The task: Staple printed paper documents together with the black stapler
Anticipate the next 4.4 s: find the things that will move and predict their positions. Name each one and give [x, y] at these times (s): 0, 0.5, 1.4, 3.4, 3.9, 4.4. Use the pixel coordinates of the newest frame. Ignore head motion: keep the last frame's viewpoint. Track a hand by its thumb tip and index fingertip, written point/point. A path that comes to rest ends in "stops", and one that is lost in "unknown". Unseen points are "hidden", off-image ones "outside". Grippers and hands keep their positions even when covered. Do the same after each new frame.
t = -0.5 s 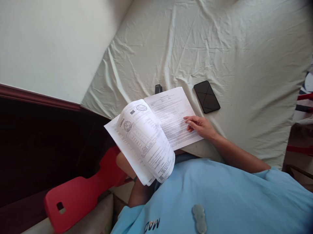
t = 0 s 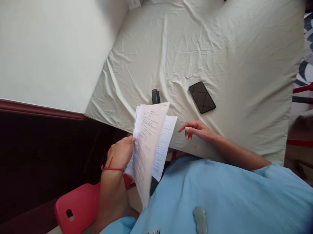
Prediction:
stack of printed paper documents: [152, 143] [149, 148] [170, 131] [183, 131] [182, 128] [180, 129]
left hand: [133, 139]/[132, 146] [134, 150]/[129, 161] [150, 125]/[153, 122] [160, 116]/[161, 115] unknown
right hand: [185, 128]/[180, 132] [191, 124]/[186, 109] [182, 122]/[179, 122] [161, 105]/[163, 107] [160, 101]/[155, 97] [162, 101]/[158, 96]

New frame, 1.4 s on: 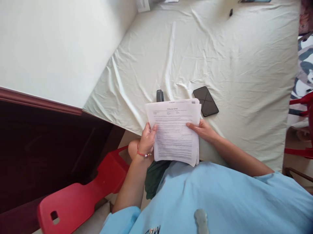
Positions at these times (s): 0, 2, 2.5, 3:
stack of printed paper documents: [174, 132] [185, 133] [185, 129] [182, 131]
left hand: [155, 124]/[157, 121] [163, 117]/[164, 116] unknown
right hand: [187, 123]/[183, 123] [165, 106]/[166, 108] [164, 101]/[159, 97] [166, 102]/[162, 97]

